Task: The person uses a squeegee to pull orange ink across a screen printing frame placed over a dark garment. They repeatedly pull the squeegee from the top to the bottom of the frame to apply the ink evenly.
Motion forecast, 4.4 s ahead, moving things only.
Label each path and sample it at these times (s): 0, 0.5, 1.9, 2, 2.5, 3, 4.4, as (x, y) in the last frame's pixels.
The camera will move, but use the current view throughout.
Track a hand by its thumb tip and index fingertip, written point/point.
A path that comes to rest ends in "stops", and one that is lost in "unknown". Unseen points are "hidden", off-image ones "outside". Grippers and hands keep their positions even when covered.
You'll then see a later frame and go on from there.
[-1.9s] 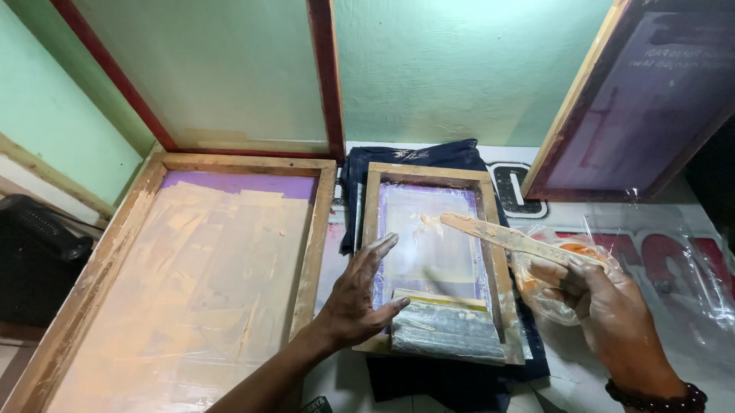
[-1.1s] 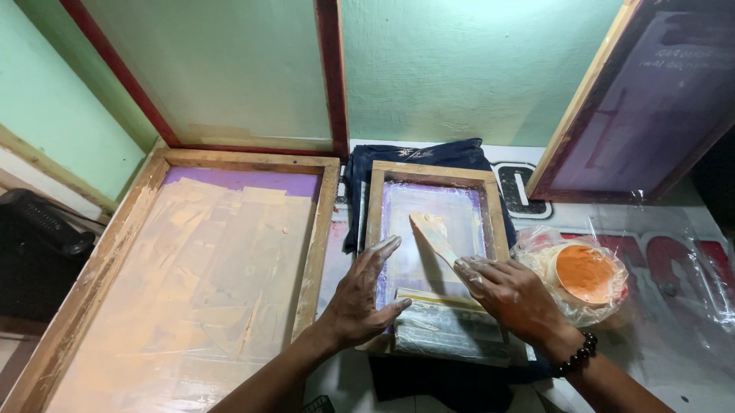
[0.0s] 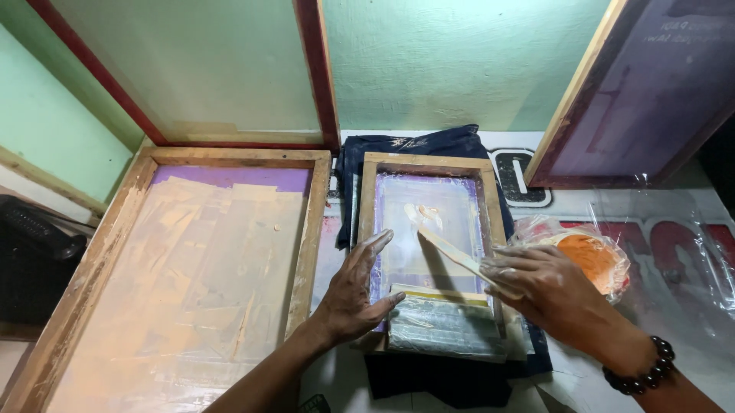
white ink spatula: (465, 260) (667, 275) (633, 248) stops
metal-handled squeegee: (443, 322) (443, 322) (443, 322) (443, 322) (443, 322) (443, 322) (429, 206)
orange ink tub in plastic bag: (581, 264) (581, 264) (572, 233) stops
left hand: (402, 297)/(390, 234) (414, 300)/(404, 237) (541, 281)/(561, 181) (539, 275)/(559, 189) (441, 240)/(459, 246) (515, 272)/(481, 197) (395, 270)/(391, 252)
right hand: (493, 294)/(482, 275) (704, 308)/(695, 269) (591, 290)/(625, 277) (601, 294)/(632, 279) (587, 323)/(563, 282) (517, 335)/(505, 282) (448, 212)/(438, 199)

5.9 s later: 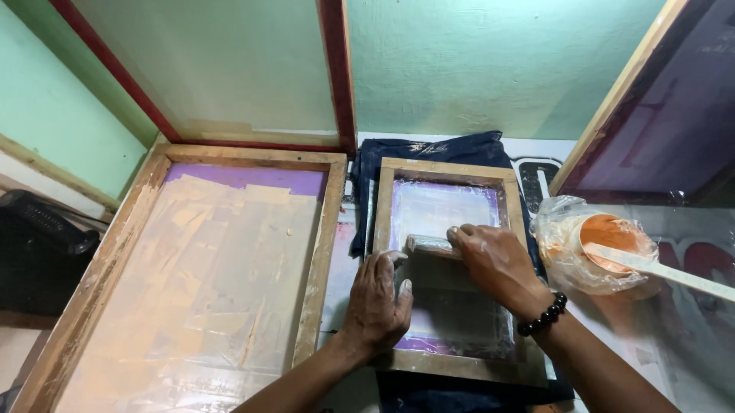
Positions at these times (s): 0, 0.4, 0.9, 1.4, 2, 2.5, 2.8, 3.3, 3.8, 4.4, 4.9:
metal-handled squeegee: (441, 247) (445, 228) (439, 213) (448, 241) (452, 228) (437, 244) (445, 215) (453, 218) (435, 249) (440, 257) (435, 219)
left hand: (406, 287)/(401, 261) (408, 295)/(405, 263) (405, 295)/(403, 262) (394, 295)/(400, 263) stops
right hand: (458, 240)/(459, 240) (460, 228)/(460, 225) (460, 215)/(461, 213) (470, 251)/(468, 245) (478, 233)/(471, 232) (456, 237)/(460, 246) (460, 223)/(466, 217) (470, 225)/(472, 230) (456, 245)/(450, 244) (457, 255)/(457, 259) (451, 218)/(451, 219)

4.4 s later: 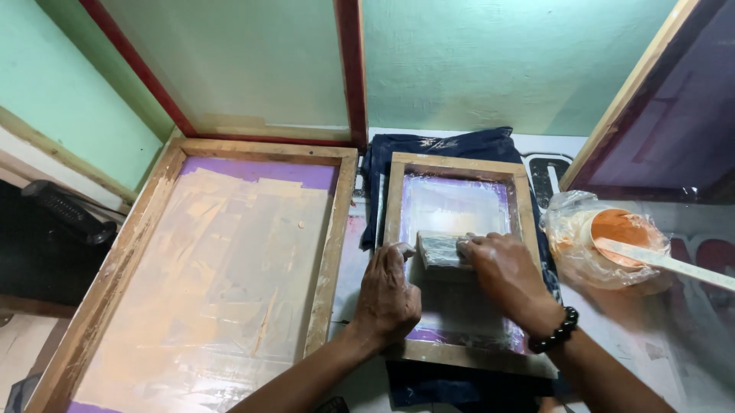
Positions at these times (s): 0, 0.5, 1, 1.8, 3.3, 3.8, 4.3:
metal-handled squeegee: (451, 251) (446, 214) (453, 213) (451, 195) (459, 201) (457, 236) (464, 226)
left hand: (405, 286)/(409, 255) (405, 286)/(409, 251) (406, 288)/(409, 254) (430, 221)/(441, 199) (424, 211)/(429, 209) (421, 252)/(428, 233) (432, 241)/(434, 232)
right hand: (468, 250)/(467, 254) (462, 214)/(462, 214) (471, 225)/(469, 215) (463, 217)/(467, 204) (479, 222)/(487, 216) (477, 244)/(481, 242) (484, 246)/(490, 240)

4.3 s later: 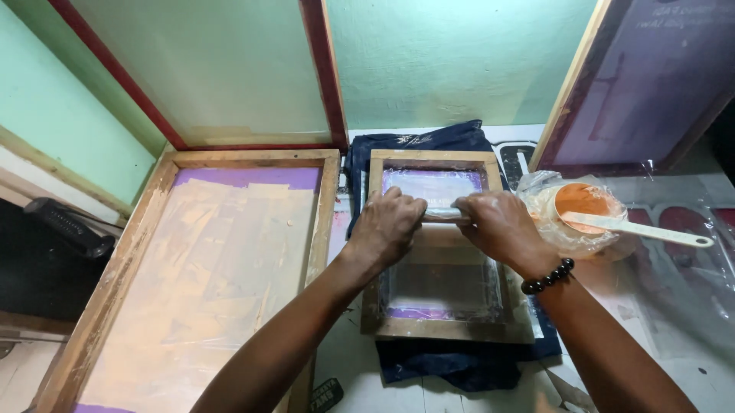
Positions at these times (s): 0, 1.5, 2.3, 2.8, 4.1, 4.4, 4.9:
metal-handled squeegee: (441, 213) (438, 241) (439, 243) (436, 193) (432, 185) (435, 201) (437, 204)
left hand: (413, 230)/(414, 222) (419, 246)/(416, 238) (408, 261)/(414, 241) (414, 198)/(413, 202) (412, 201)/(412, 185) (419, 214)/(415, 203) (413, 216)/(417, 205)
right hand: (461, 230)/(466, 224) (452, 247)/(458, 236) (464, 250)/(465, 247) (444, 209)/(449, 193) (444, 203)/(454, 187) (437, 212)/(450, 204) (450, 216)/(455, 205)

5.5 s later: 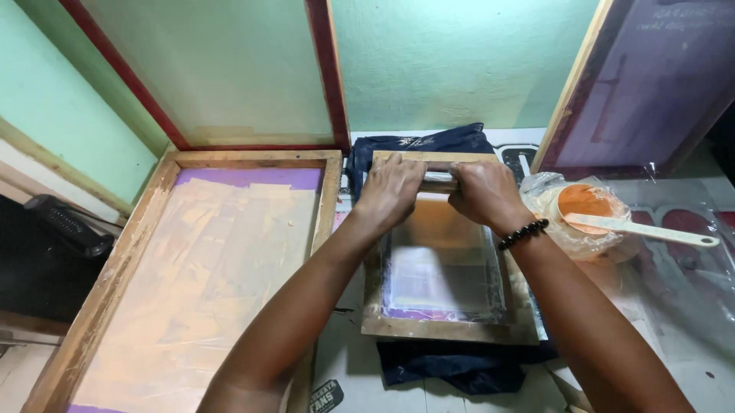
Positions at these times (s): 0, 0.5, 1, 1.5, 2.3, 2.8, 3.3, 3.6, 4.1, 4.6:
metal-handled squeegee: (438, 178) (439, 223) (445, 219) (437, 233) (439, 207) (444, 261) (450, 189) (443, 245) (441, 177) (446, 245)
left hand: (412, 191)/(416, 181) (415, 225)/(417, 220) (423, 230)/(420, 221) (409, 240)/(413, 235) (419, 213)/(417, 204) (427, 265)/(423, 256) (430, 203)/(430, 193) (416, 250)/(419, 241) (423, 186)/(422, 177) (416, 249)/(424, 241)
right hand: (455, 194)/(460, 185) (450, 236)/(456, 220) (454, 241)/(466, 225) (454, 239)/(458, 237) (442, 223)/(452, 206) (448, 277)/(457, 255) (459, 205)/(467, 196) (460, 256)/(463, 244) (442, 200)/(456, 180) (456, 254)/(461, 240)

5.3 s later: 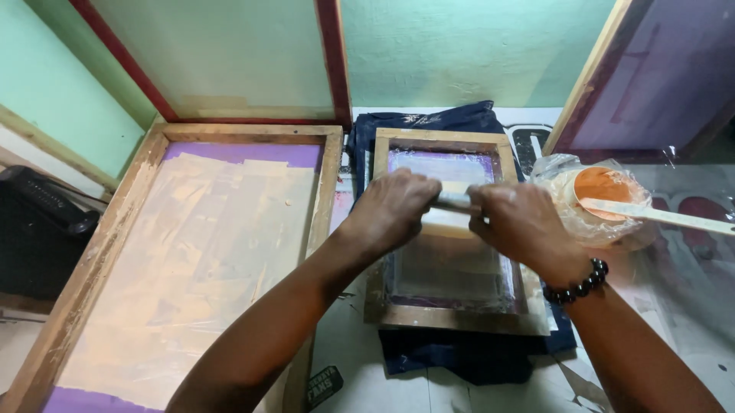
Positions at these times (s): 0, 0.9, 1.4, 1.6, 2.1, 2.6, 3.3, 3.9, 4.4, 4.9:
metal-handled squeegee: (455, 204) (454, 236) (458, 174) (445, 215) (444, 157) (451, 209) (463, 192) (446, 203) (448, 164) (458, 247)
left hand: (420, 211)/(428, 203) (433, 240)/(430, 231) (433, 186)/(434, 179) (418, 230)/(419, 220) (418, 174)/(426, 155) (422, 217)/(427, 206) (435, 203)/(439, 189) (420, 210)/(424, 204) (420, 175)/(427, 165) (422, 254)/(425, 245)
right hand: (475, 223)/(476, 211) (463, 249)/(466, 228) (469, 196)/(475, 185) (468, 234)/(468, 221) (453, 180)/(465, 160) (458, 227)/(469, 211) (463, 218)/(480, 204) (467, 215)/(464, 202) (461, 182)/(471, 169) (475, 258)/(476, 240)

